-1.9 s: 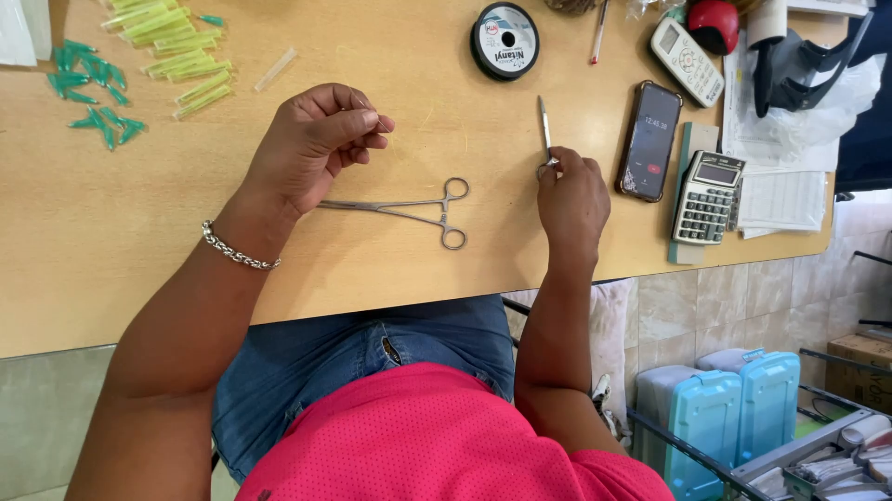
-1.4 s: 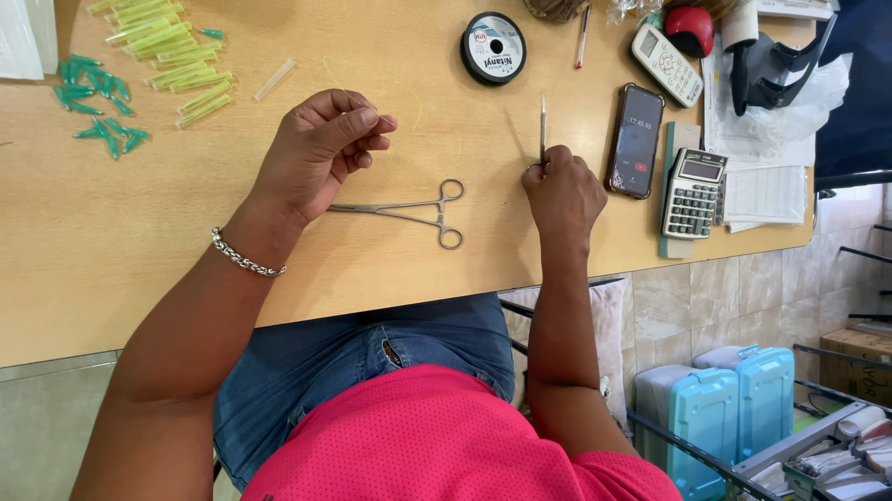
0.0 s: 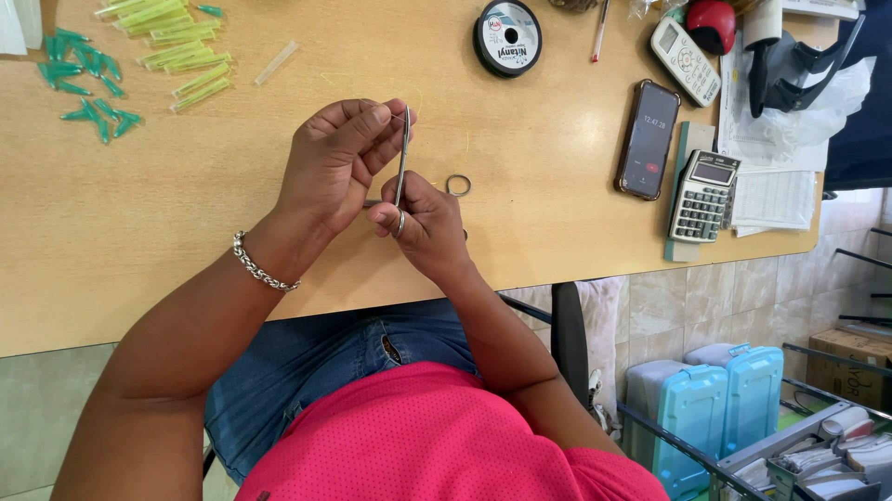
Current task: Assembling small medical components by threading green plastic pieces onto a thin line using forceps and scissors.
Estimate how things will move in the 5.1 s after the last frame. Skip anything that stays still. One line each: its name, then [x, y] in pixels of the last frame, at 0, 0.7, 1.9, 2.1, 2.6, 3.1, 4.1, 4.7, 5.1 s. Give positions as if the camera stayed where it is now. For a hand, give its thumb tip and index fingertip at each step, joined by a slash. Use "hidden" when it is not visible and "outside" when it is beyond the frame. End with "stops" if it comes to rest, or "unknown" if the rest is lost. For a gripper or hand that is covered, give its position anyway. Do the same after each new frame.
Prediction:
small steel scissors: [403, 164] [563, 141] stops
long steel forceps: [374, 205] [374, 205] [374, 205] [374, 205] [374, 205] [374, 205] [395, 209] [403, 203] [342, 92]
needle with thin yellow line: [396, 116] [386, 109] [403, 131] [402, 130] [401, 128] [401, 131] [349, 77] [331, 60] [336, 61]
left hand: [384, 108]/[382, 114] [383, 110]/[383, 104] [404, 146]/[402, 144] [404, 145]/[402, 143] [404, 144]/[401, 143] [403, 144]/[400, 142] [347, 82]/[347, 75] [330, 68]/[330, 55] [332, 66]/[323, 53]
right hand: [367, 206]/[382, 209] [548, 189]/[576, 177] [397, 105]/[400, 118] [397, 103]/[399, 120] [395, 103]/[400, 121] [391, 103]/[395, 120] [469, 242]/[456, 212] [410, 288]/[437, 242] [394, 181]/[349, 190]

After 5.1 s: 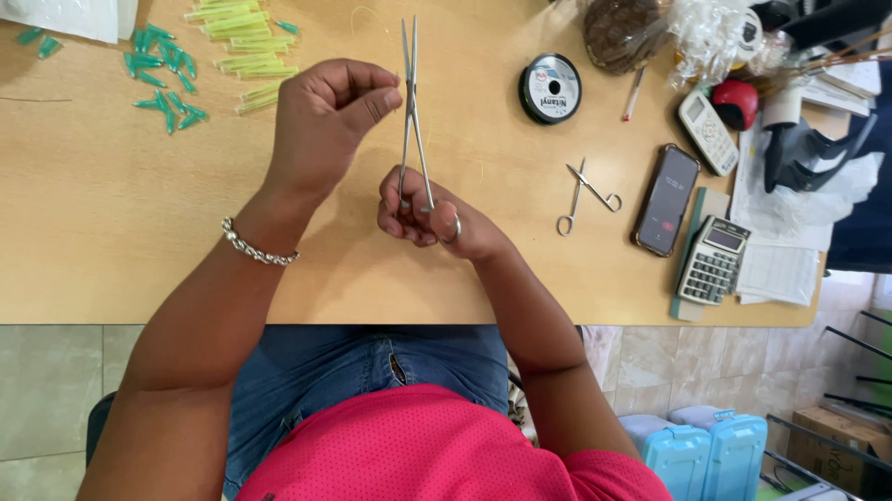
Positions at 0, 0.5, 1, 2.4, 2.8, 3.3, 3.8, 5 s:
long steel forceps: [413, 122] [428, 128] [425, 127] [418, 146] [432, 136] stops
needle with thin yellow line: [403, 92] [416, 107] [412, 103] [380, 68] [418, 109] stops
left hand: [399, 95]/[392, 83] [410, 110]/[410, 108] [400, 109]/[404, 105] [382, 80]/[383, 83] [413, 115]/[412, 111] [412, 117]/[411, 117] [409, 115]/[408, 114] [406, 116]/[408, 110]
right hand: [448, 210]/[395, 210] [483, 209]/[415, 217] [479, 209]/[424, 222] [480, 230]/[410, 242] [500, 210]/[422, 234] [494, 209]/[431, 234] [488, 214]/[431, 235] [483, 212]/[436, 236]

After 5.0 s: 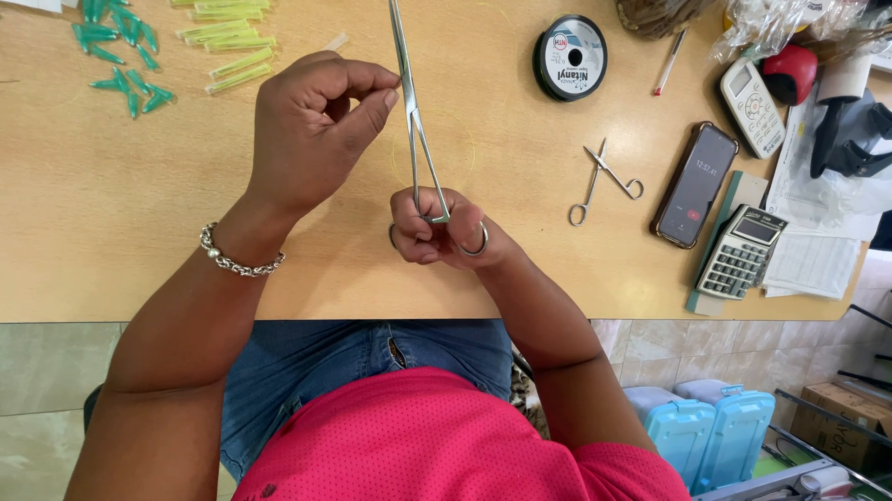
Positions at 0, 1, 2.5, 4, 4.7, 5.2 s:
long steel forceps: [414, 121] [414, 133] [417, 143] [415, 149] [382, 214] [386, 211]
needle with thin yellow line: [400, 86] [344, 39] [361, 77] [355, 74] [326, 48] [389, 93]
left hand: [391, 95]/[394, 87] [346, 57]/[343, 23] [354, 86]/[356, 76] [345, 82]/[350, 69] [324, 39]/[322, 32] [379, 104]/[384, 100]
right hand: [475, 216]/[426, 234] [459, 239]/[445, 229] [427, 237]/[462, 217] [417, 252]/[442, 212] [427, 233]/[424, 219] [411, 80]/[400, 89]

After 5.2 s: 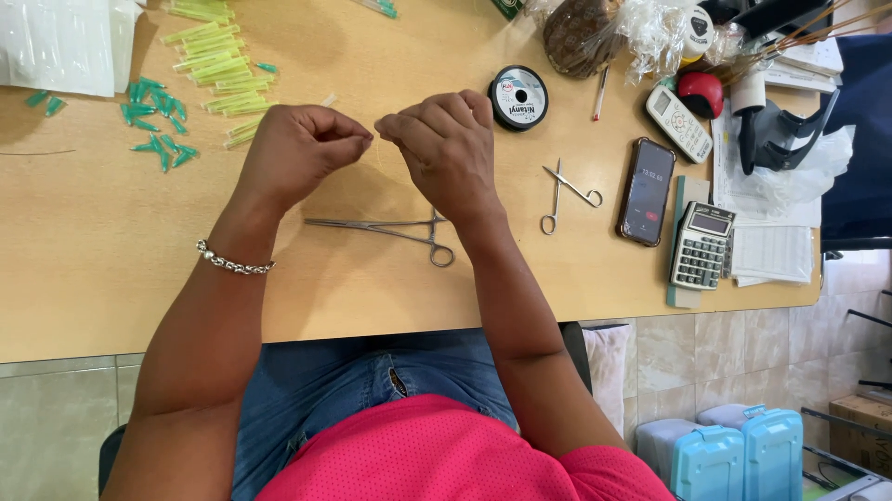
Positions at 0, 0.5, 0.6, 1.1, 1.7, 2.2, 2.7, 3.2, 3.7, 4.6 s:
needle with thin yellow line: [375, 134] [387, 145] [386, 150] [358, 134] [390, 133] [394, 134] [385, 130] [389, 129] [397, 141] [390, 137]
left hand: [368, 142]/[371, 139] [383, 160]/[387, 155] [389, 161]/[385, 166] [338, 104]/[343, 85] [371, 145]/[384, 125] [377, 150]/[386, 127] [366, 136]/[377, 111] [376, 148]/[391, 128] [392, 168]/[404, 147] [385, 152]/[394, 143]
right hand: [391, 119]/[383, 125] [408, 126]/[392, 139] [400, 129]/[389, 143] [373, 155]/[369, 147] [404, 135]/[395, 136] [407, 130]/[401, 134] [399, 136]/[395, 138] [408, 131]/[400, 133] [412, 126]/[409, 127] [418, 128]/[415, 119]

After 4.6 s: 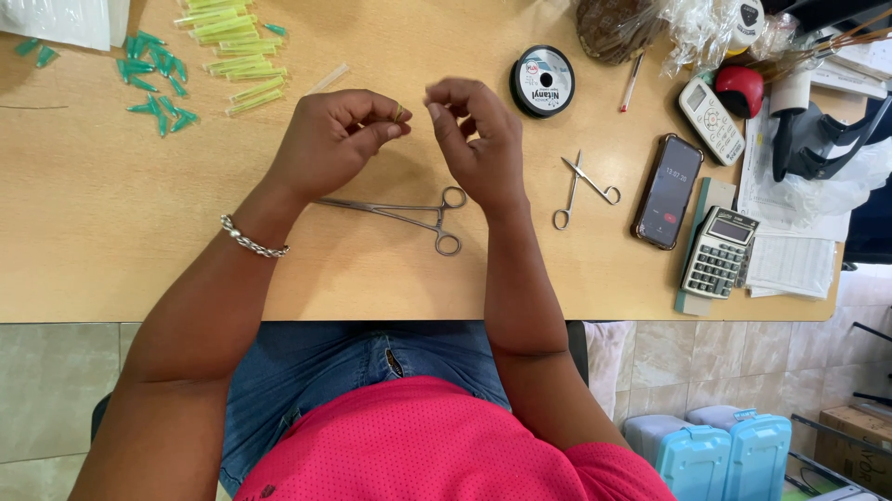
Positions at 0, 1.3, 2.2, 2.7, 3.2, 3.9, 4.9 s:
needle with thin yellow line: [404, 114] [406, 123] [393, 129] [387, 128] [403, 119] [412, 108] [408, 112]
clear plastic needle cap: [329, 79] [329, 79] [329, 79] [329, 79] [349, 78] [393, 101] [404, 107]
left hand: [398, 130]/[409, 121] [405, 132]/[403, 117] [398, 131]/[395, 141] [385, 131]/[382, 138] [362, 89]/[349, 90] [373, 99]/[398, 98] [382, 102]/[403, 104]
right hand: [435, 107]/[433, 97] [415, 117]/[421, 124] [389, 143]/[380, 101] [393, 136]/[389, 121] [411, 120]/[411, 118] [431, 107]/[427, 112] [418, 112]/[417, 108]

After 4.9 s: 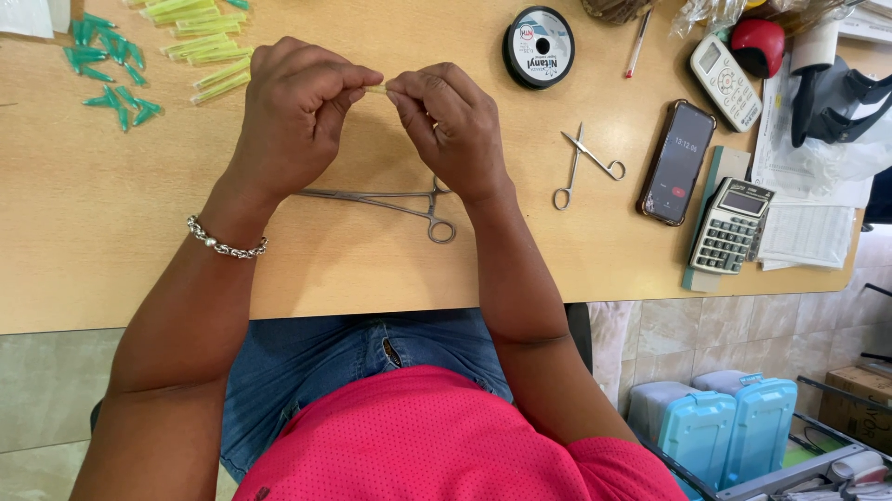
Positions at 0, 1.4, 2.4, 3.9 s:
clear plastic needle cap: [371, 89] [348, 96] [362, 90] [366, 103]
left hand: [357, 80]/[380, 82] [376, 98]/[375, 105] [367, 91]/[366, 93] [367, 92]/[394, 89]
right hand: [397, 90]/[395, 85] [393, 103]/[395, 77] [380, 99]/[386, 104] [385, 101]/[387, 93]

